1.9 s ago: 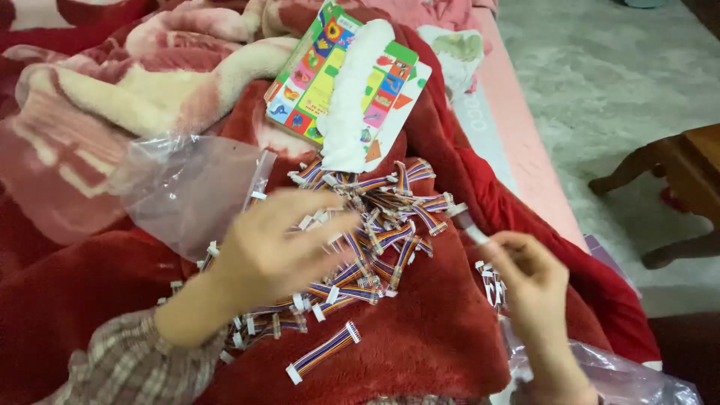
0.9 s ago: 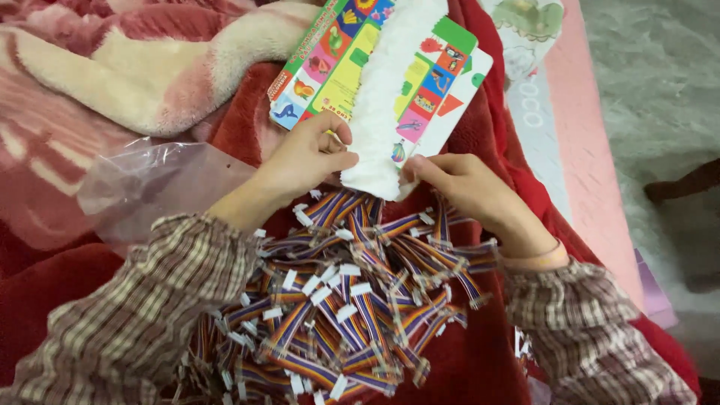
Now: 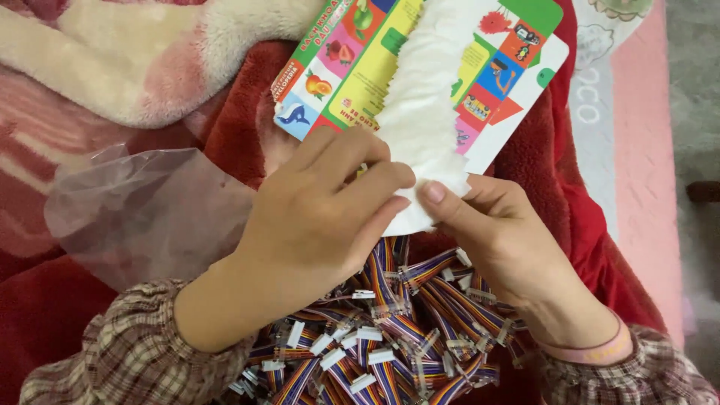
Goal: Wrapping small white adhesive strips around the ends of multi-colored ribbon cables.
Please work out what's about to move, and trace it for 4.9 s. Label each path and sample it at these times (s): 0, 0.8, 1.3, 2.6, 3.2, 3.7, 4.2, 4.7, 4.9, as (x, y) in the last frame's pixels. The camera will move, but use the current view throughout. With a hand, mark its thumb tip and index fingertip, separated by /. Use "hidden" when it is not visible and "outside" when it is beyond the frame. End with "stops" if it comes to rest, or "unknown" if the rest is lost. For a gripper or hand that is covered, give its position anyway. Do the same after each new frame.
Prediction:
long stack of white adhesive strips: (425, 96) (441, 108) (433, 108) (426, 113) (428, 110) (430, 74) (427, 83) (431, 90) (433, 102)
small white adhesive strip: hidden hidden hidden hidden (417, 246) (376, 392) (281, 83) (334, 30) (421, 64)
left hand: (393, 198)/(408, 180) (412, 216)/(418, 203) (409, 214)/(411, 201) (404, 227)/(402, 226) (420, 278)/(419, 276) outside/(352, 403) (282, 98)/(280, 74) (339, 159)/(329, 38) (379, 201)/(403, 80)
right hand: (436, 191)/(410, 190) (455, 191)/(420, 194) (450, 188)/(422, 197) (441, 184)/(420, 197) (453, 168)/(427, 170) (480, 148)/(457, 137) (442, 204)/(423, 223) (469, 207)/(437, 202) (462, 209)/(433, 213)

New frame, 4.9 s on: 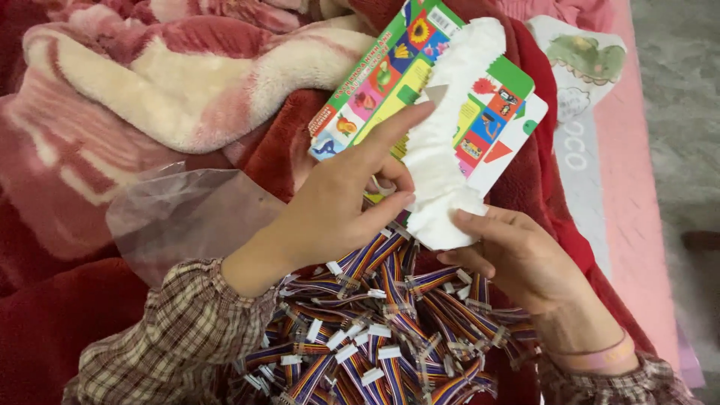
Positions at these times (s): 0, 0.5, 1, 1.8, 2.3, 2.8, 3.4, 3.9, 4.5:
long stack of white adhesive strips: (443, 126) (459, 115) (460, 118) (456, 125) (460, 132) (468, 119) (453, 115) (455, 113) (448, 113)
small white adhesive strip: (434, 99) (492, 158) (465, 163) (460, 199) (566, 340) (548, 266) (539, 266) (532, 269) (550, 244)
left hand: (399, 203)/(421, 110) (440, 216)/(486, 164) (427, 215)/(470, 161) (424, 224)/(454, 189) (548, 348)/(573, 320) (432, 201)/(435, 175) (423, 212)/(421, 177) (422, 210)/(420, 204) (439, 253)/(456, 238)
right hand: (466, 218)/(441, 223) (449, 232)/(435, 221) (443, 235)/(432, 217) (452, 227)/(444, 240) (442, 218)/(431, 225) (469, 190)/(443, 207) (462, 185)/(437, 206) (455, 194)/(431, 207) (468, 177)/(443, 192)

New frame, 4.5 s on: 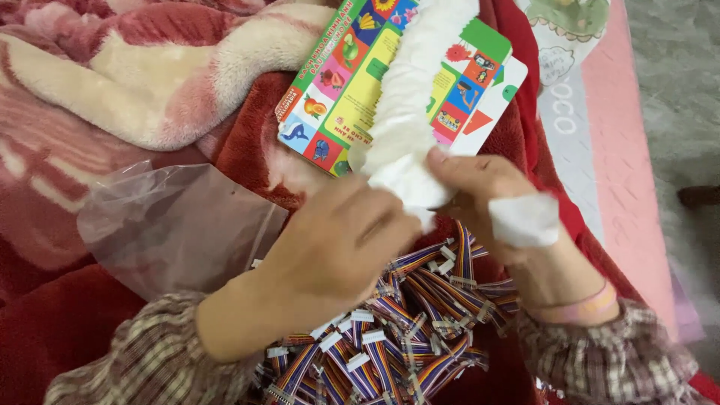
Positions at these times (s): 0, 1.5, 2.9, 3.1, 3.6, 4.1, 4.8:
long stack of white adhesive strips: (407, 90) (400, 144) stops
small white adhesive strip: (524, 219) outside outside outside outside outside outside
small white adhesive strip: (420, 218) (439, 174) outside outside outside outside outside
left hand: (404, 237)/(419, 220) (375, 268)/(413, 177) outside outside outside outside outside
right hand: (438, 156)/(416, 174) (608, 307)/(536, 269) outside outside outside outside outside

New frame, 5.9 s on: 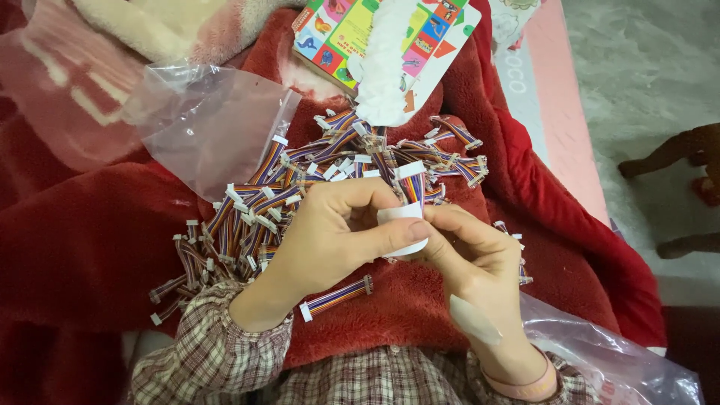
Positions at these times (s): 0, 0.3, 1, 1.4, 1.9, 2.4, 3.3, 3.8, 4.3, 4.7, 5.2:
small white adhesive strip: (475, 320) (471, 334) (477, 334) (468, 351) (487, 350) (509, 330) (492, 350) (486, 346) (483, 347) (508, 347) (503, 372)
small white adhesive strip: (403, 228) (400, 224) (408, 221) (399, 232) (415, 252) (415, 274) (412, 258) (411, 251) (402, 258) (415, 267) (414, 280)
multi-colored ribbon cable: (413, 214) (408, 216) (406, 219) (399, 234) (413, 254) (413, 274) (415, 259) (417, 252) (400, 259) (420, 266) (412, 280)
left hand: (414, 237)/(404, 233) (411, 228)/(395, 231) (383, 204)/(386, 232) (388, 263)/(397, 254) (412, 279)/(405, 263) (413, 300)/(390, 285) (393, 252)/(396, 254) (400, 249)/(408, 243) (397, 262)/(399, 263) (402, 262)/(415, 257) (408, 286)/(405, 259)
right hand: (421, 237)/(416, 215) (414, 245)/(404, 226) (424, 247)/(426, 228) (417, 267)/(411, 257) (423, 274)/(427, 272) (418, 285)/(420, 274) (425, 276)/(422, 258) (414, 271)/(419, 251) (420, 264)/(414, 253) (427, 277)/(422, 269) (438, 300)/(444, 294)

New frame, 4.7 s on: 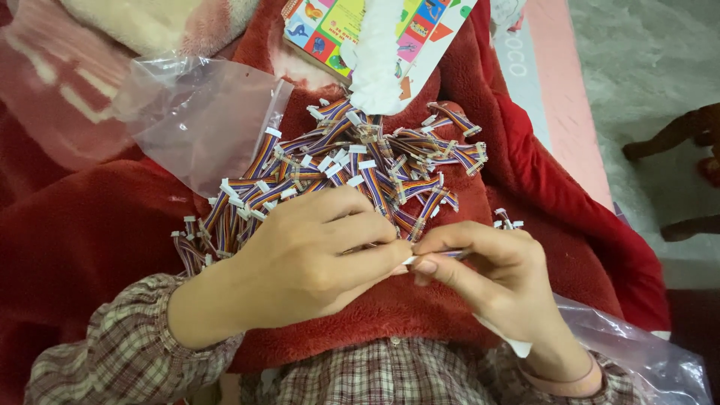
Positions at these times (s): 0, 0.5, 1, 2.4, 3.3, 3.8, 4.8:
small white adhesive strip: (506, 339) (500, 365) (497, 314) (532, 275) (482, 325) (483, 326) (482, 305)
multi-colored ribbon cable: (414, 259) (405, 273) (392, 258) hidden hidden hidden hidden
multi-colored ribbon cable: (331, 296) (331, 296) (331, 296) (344, 285) (399, 274) (397, 263) (435, 185)
left hand: (395, 255)/(407, 249) (401, 280)/(396, 252) (395, 279)/(411, 262) (352, 280)/(352, 270) (382, 257)/(390, 246) (388, 236)/(404, 208) (454, 302)/(464, 292)
right hand: (423, 269)/(417, 261) (433, 293)/(439, 286) (415, 267)/(403, 290) (494, 209)/(485, 196) (408, 255)/(383, 247) (406, 257)/(374, 275) (436, 196)/(405, 199)

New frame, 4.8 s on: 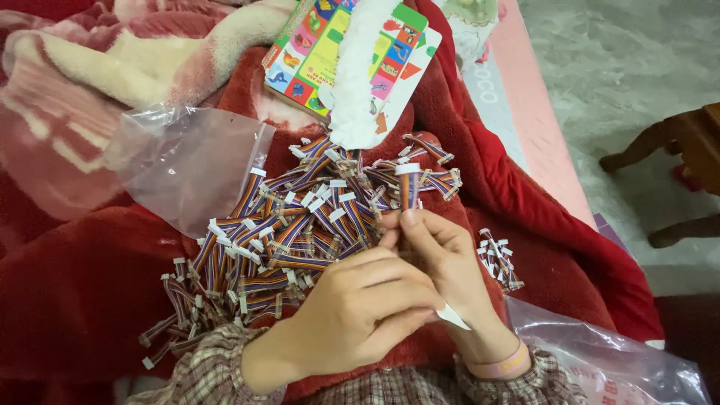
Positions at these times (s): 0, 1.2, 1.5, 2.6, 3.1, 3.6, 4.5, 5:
small white adhesive strip: (452, 316) (383, 169) (410, 208) (395, 252) (389, 251) (403, 257) (396, 280) (401, 287)
multi-colored ribbon cable: (408, 208) (393, 259) (399, 298) (399, 244) (398, 243) (398, 246) (398, 281) (406, 286)
left hand: (428, 315)/(435, 305) (387, 272)/(391, 186) (393, 306)/(409, 226) (402, 256)/(394, 262) (398, 249)/(381, 260) (400, 241)/(382, 253) (380, 291)/(384, 297) (383, 312)/(384, 296)
right hand: (412, 218)/(384, 223) (405, 271)/(381, 291) (411, 315)/(385, 326) (409, 265)/(399, 250) (414, 267)/(395, 252) (410, 272)/(408, 265) (403, 298)/(415, 298) (413, 295)/(408, 294)

